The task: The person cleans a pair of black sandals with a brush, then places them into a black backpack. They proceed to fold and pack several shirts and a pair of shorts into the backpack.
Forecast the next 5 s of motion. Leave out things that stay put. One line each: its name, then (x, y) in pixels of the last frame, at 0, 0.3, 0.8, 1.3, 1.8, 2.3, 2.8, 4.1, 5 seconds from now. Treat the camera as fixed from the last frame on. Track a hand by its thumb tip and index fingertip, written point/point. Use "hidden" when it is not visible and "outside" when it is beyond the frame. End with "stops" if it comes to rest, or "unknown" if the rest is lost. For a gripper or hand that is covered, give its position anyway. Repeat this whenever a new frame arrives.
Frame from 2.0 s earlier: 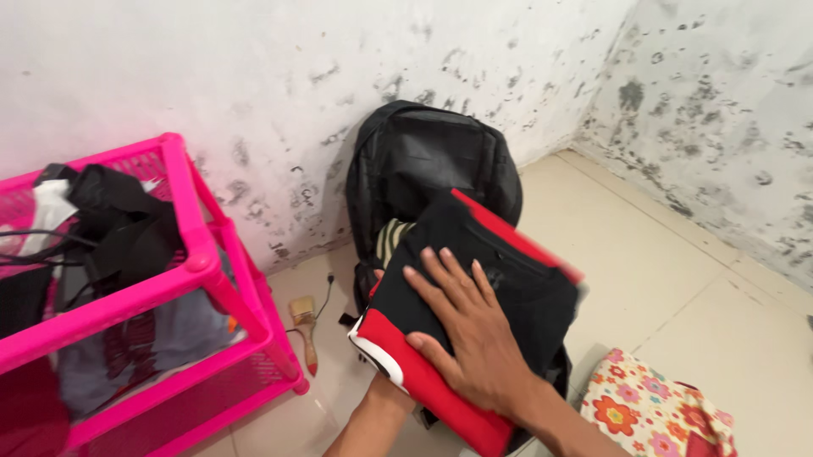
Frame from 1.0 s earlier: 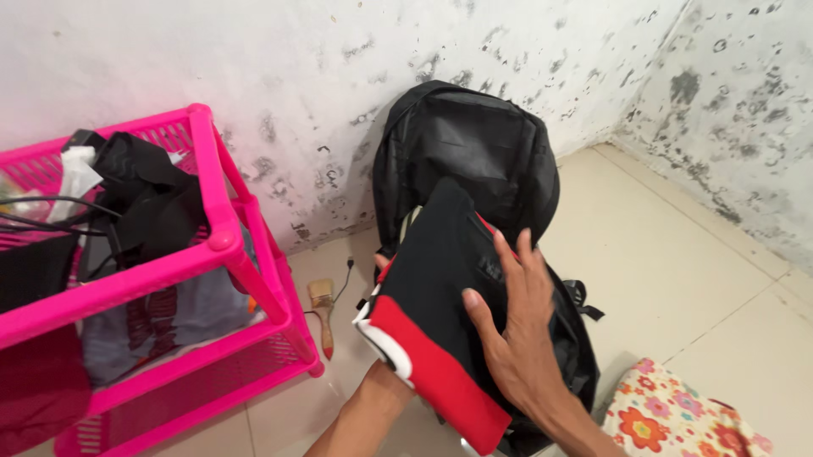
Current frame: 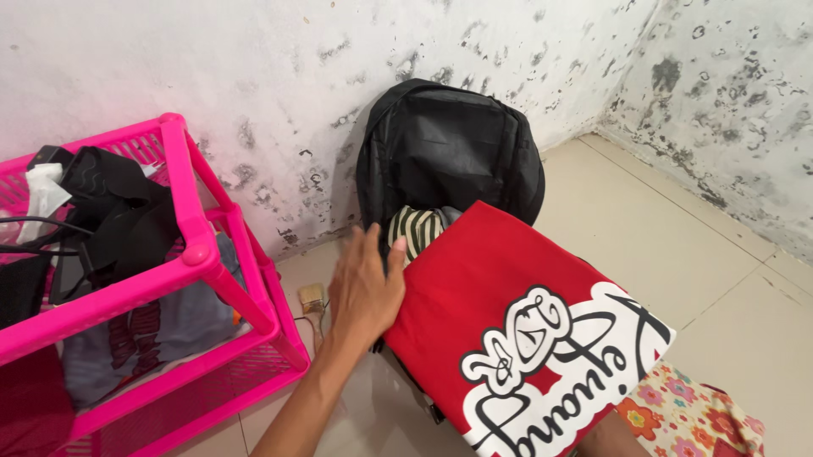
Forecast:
red and black T-shirt with white lettering: (521, 330) (514, 303) (497, 278) (458, 283) (442, 279) (478, 315) (499, 324) (417, 224) (435, 240)
left hand: (405, 234)/(372, 216) (591, 406)/(535, 285) (510, 303)/(502, 256) (414, 247)/(421, 237) (392, 240)/(390, 225) (530, 286)/(459, 259) (491, 325)/(465, 293) (442, 293)/(422, 255) (471, 355)/(441, 316)
right hand: (528, 308)/(500, 287) (527, 324)/(511, 302) (567, 266)/(512, 258) (537, 301)/(483, 291) (505, 289)/(477, 287) (541, 292)/(479, 289) (501, 314)/(487, 309) (411, 250)/(418, 218) (589, 338)/(612, 315)

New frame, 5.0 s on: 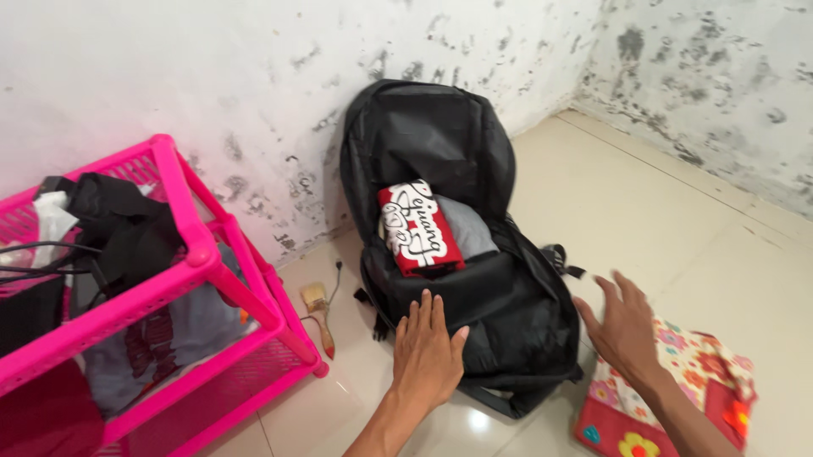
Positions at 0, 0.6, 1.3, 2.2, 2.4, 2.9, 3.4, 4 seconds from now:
floral garment with red trim: (671, 391) (671, 391) (668, 374) (681, 354) (677, 354) (676, 345) (580, 308) (559, 312)
left hand: (463, 330)/(433, 298) (562, 381)/(543, 338) (525, 388)/(511, 361) (528, 398)/(516, 377) (527, 398)/(516, 378) (531, 403)/(521, 384) (588, 322)/(506, 276) (509, 285)/(533, 292)
right hand: (577, 303)/(597, 279) outside/(636, 393) (670, 427)/(666, 410) (666, 311)/(672, 304) (655, 330)/(668, 313) (670, 354)/(680, 332) (604, 287)/(586, 283) (612, 261)/(577, 269)

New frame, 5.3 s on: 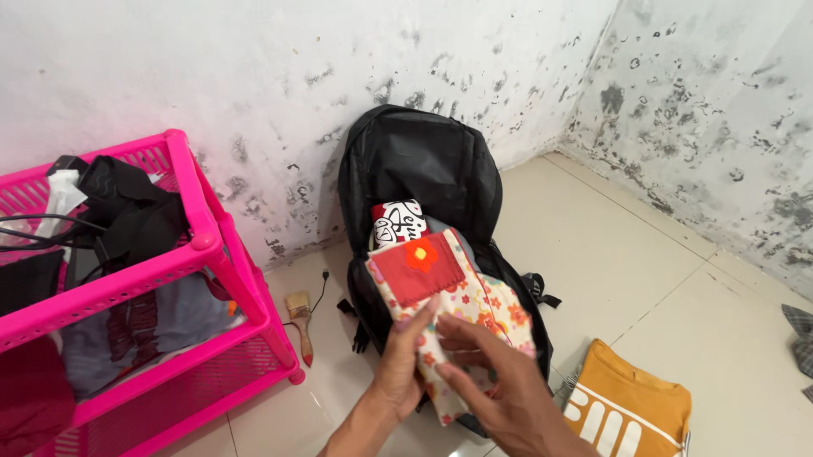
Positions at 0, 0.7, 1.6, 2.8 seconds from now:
floral garment with red trim: (451, 311) (467, 322) (428, 339) (463, 318)
left hand: (427, 301)/(450, 298) (428, 291)/(473, 287) (385, 330)/(455, 343) (411, 305)/(447, 306)
right hand: (446, 365)/(449, 310) (492, 301)/(501, 293) (505, 288)/(502, 301) (441, 361)/(424, 298)

